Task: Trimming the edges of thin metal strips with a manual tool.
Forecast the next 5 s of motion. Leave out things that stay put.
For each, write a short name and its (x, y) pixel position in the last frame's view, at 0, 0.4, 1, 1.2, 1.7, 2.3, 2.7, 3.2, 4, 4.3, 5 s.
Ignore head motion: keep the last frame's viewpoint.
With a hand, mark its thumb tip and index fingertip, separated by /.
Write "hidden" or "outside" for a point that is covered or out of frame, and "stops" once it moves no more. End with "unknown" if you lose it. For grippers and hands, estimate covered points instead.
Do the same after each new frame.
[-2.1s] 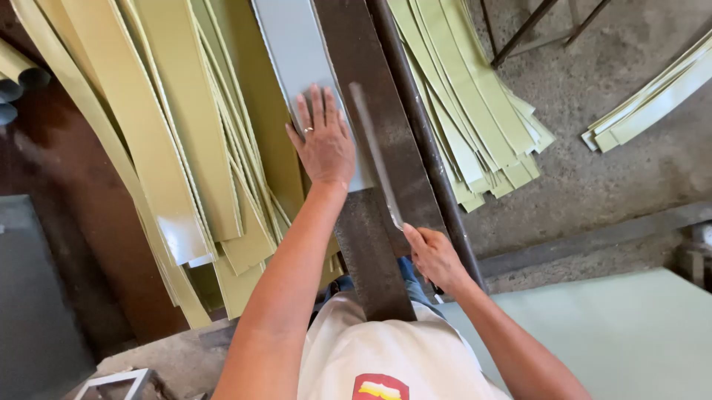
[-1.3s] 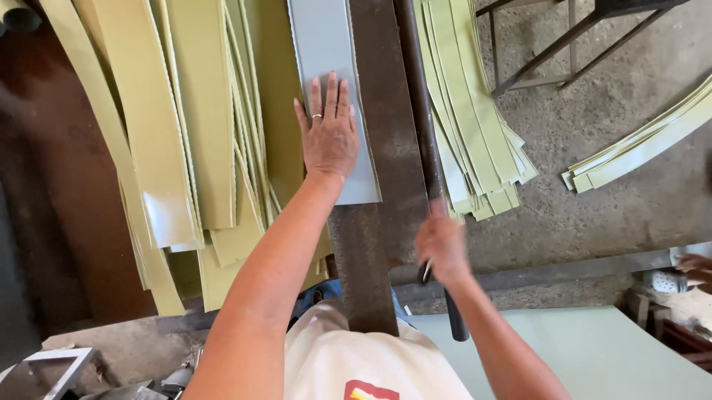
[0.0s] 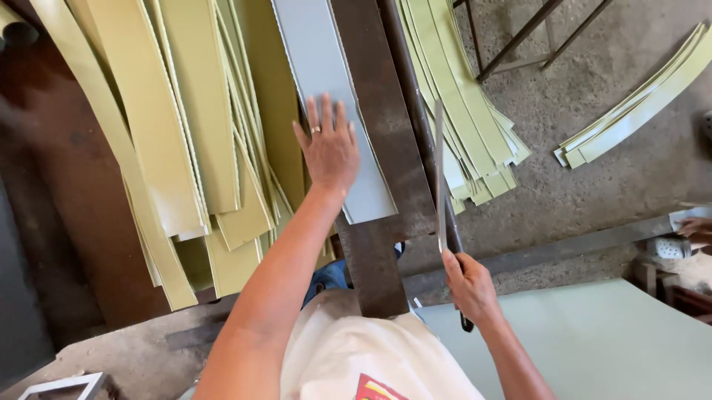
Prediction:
curved gray metal strip: (323, 78) (310, 83) (311, 89) (318, 96) (336, 171) (319, 79) (345, 174) (344, 178) (327, 124) (356, 209) (361, 219)
flat metal bar tool with black handle: (441, 211) (504, 167) (398, 187) (451, 185) (478, 177) (419, 184) (460, 184) (489, 151) (450, 206) (471, 292) (466, 298)
left hand: (350, 127)/(338, 101) (344, 129)/(333, 98) (341, 132)/(332, 104) (344, 136)/(335, 111) (337, 112)/(326, 84) (344, 121)/(335, 92) (337, 108)/(326, 78) (339, 114)/(327, 84) (362, 165)/(343, 134) (356, 169)/(348, 137) (357, 181)/(355, 151)
right hand: (446, 254)/(450, 277) (485, 223)/(465, 243) (409, 240)/(417, 264) (452, 215)/(451, 238) (459, 198)/(453, 229) (416, 222)/(418, 242) (464, 215)/(460, 240) (446, 207)/(435, 236) (415, 264)/(438, 282) (429, 333)/(445, 351) (463, 304)/(457, 331)

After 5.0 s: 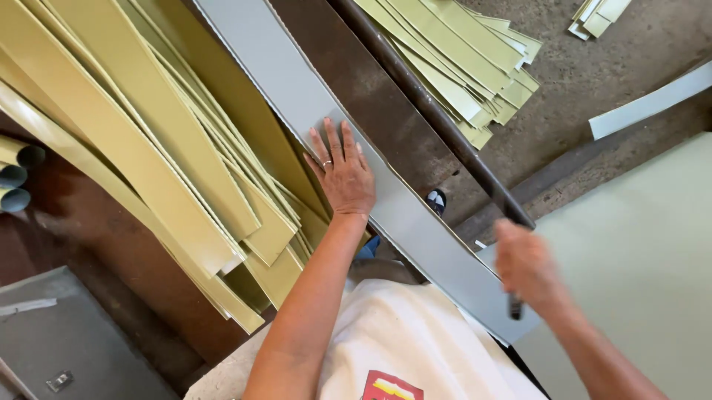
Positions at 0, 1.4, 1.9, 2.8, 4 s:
curved gray metal strip: (376, 183) (362, 175) (357, 163) (364, 166) (353, 154)
flat metal bar tool with black handle: (506, 217) (459, 170) (433, 160) (448, 167) (410, 136)
left hand: (359, 149)/(344, 121) (339, 132)/(323, 112) (326, 106)/(309, 79) (336, 120)/(320, 93) (303, 74)/(286, 47)
right hand: (505, 224)/(510, 252) (473, 212)/(489, 243) (449, 181)/(465, 207) (451, 192)/(458, 219) (412, 153)/(427, 183)

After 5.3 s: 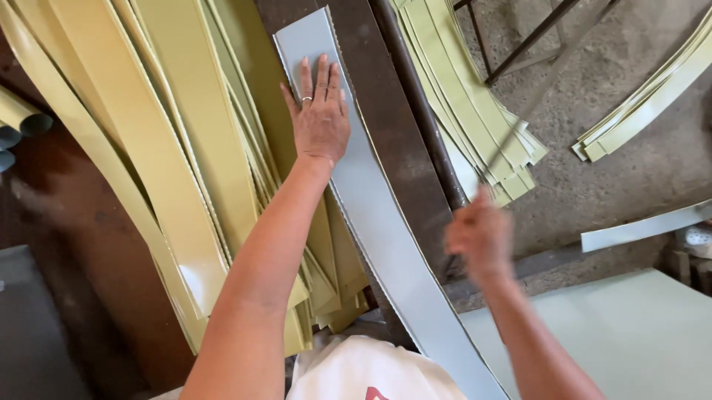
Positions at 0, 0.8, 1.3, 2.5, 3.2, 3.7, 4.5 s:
curved gray metal strip: (373, 217) (374, 213) (375, 211) (375, 213) (386, 214) (382, 199) (343, 160)
flat metal bar tool with black handle: (506, 144) (441, 160) (475, 127) (400, 129) (492, 256) (451, 184) (434, 238)
left hand: (340, 97)/(333, 64) (332, 74)/(327, 42) (334, 76)/(327, 43) (331, 76)/(319, 43) (335, 62)/(322, 31) (433, 331)/(403, 309) (369, 222)/(357, 232)
right hand: (465, 201)/(458, 226) (455, 206)/(460, 229) (457, 167)/(451, 198) (397, 147)/(403, 179) (476, 314)/(500, 311) (435, 234)/(444, 243) (451, 319)/(465, 326)

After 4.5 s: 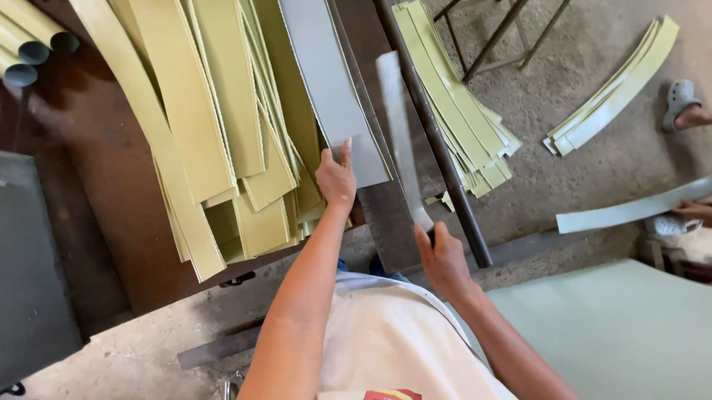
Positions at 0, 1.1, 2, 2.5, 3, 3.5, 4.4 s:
curved gray metal strip: (327, 83) (327, 83) (329, 96) (332, 97) (335, 103) (340, 104) (341, 106)
flat metal bar tool with black handle: (404, 156) (409, 189) (394, 141) (403, 135) (407, 170) (422, 111) (403, 160)
left hand: (348, 141)/(337, 161) (344, 135)/(335, 151) (348, 151)/(337, 160) (348, 149)/(338, 159) (357, 166)/(344, 175) (358, 156)/(328, 91) (365, 170)/(335, 110)
right hand: (420, 231)/(434, 243) (418, 250)/(435, 264) (399, 200)/(414, 213) (407, 215)/(424, 225) (414, 228)/(425, 242) (413, 188)/(424, 198) (409, 215)/(425, 230)

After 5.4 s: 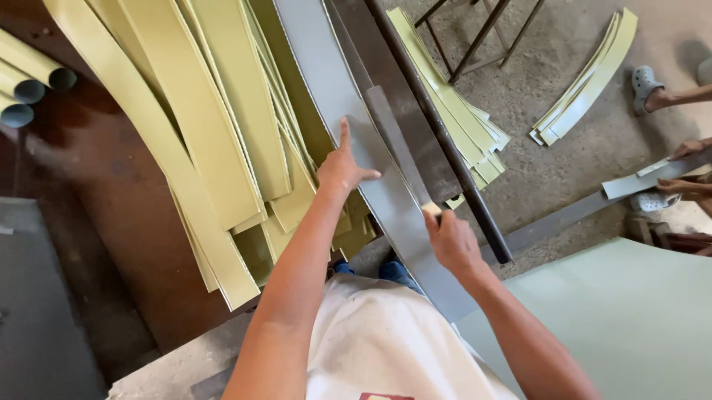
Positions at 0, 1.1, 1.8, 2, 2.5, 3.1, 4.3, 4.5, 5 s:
curved gray metal strip: (367, 153) (381, 183) (386, 191) (393, 199) (390, 193) (392, 197) (393, 196) (393, 202) (400, 205)
flat metal bar tool with black handle: (408, 167) (405, 167) (420, 184) (423, 171) (415, 147) (426, 133) (374, 98) (388, 64) (388, 96)
left hand: (379, 180)/(337, 117) (378, 167)/(342, 102) (387, 181)/(349, 118) (389, 198)/(353, 133) (374, 171)/(351, 87) (373, 171)/(348, 87) (364, 151)/(338, 68) (365, 152)/(338, 69) (368, 157)/(341, 75)
right hand: (424, 217)/(440, 230) (423, 213)/(441, 226) (434, 232)/(451, 245) (438, 234)/(452, 247) (426, 197)/(441, 209) (430, 202)/(446, 214) (395, 145)/(412, 157) (390, 116)/(408, 135) (403, 131)/(417, 153)

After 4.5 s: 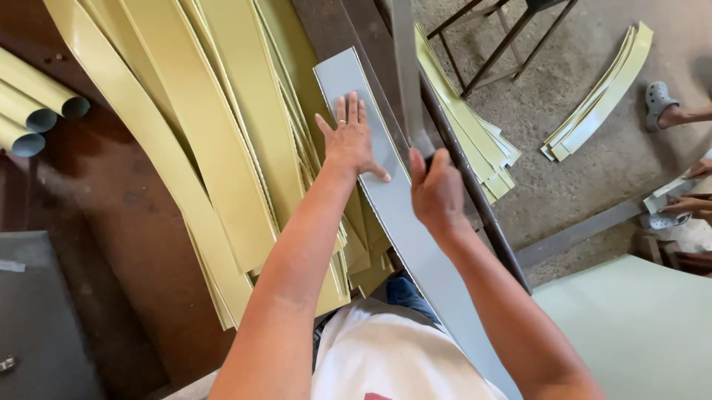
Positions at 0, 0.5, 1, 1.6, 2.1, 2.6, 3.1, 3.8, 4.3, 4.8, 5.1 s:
curved gray metal strip: (412, 239) (418, 241) (410, 223) (445, 270) (384, 134) (379, 159) (387, 156) stops
flat metal bar tool with black handle: (412, 100) (407, 125) (482, 232) (553, 149) (457, 237) (452, 245) (512, 298) (474, 308) (519, 269) (458, 267) (506, 257)
left hand: (384, 186)/(357, 99) (386, 191)/(359, 105) (385, 189)/(395, 118) (366, 318)/(341, 336) (400, 174)/(378, 180) (432, 222)/(425, 198) (429, 214)/(423, 187) (424, 212)/(418, 188) (421, 212)/(412, 188) stops
right hand: (412, 154)/(430, 172) (422, 163)/(434, 184) (474, 297)/(495, 313) (562, 227)/(575, 233) (481, 276)/(488, 284) (481, 294)/(491, 296) (527, 324)/(532, 347) (500, 346)/(509, 364) (522, 316)/(524, 343) (483, 312)/(496, 328) (517, 279)/(515, 295)

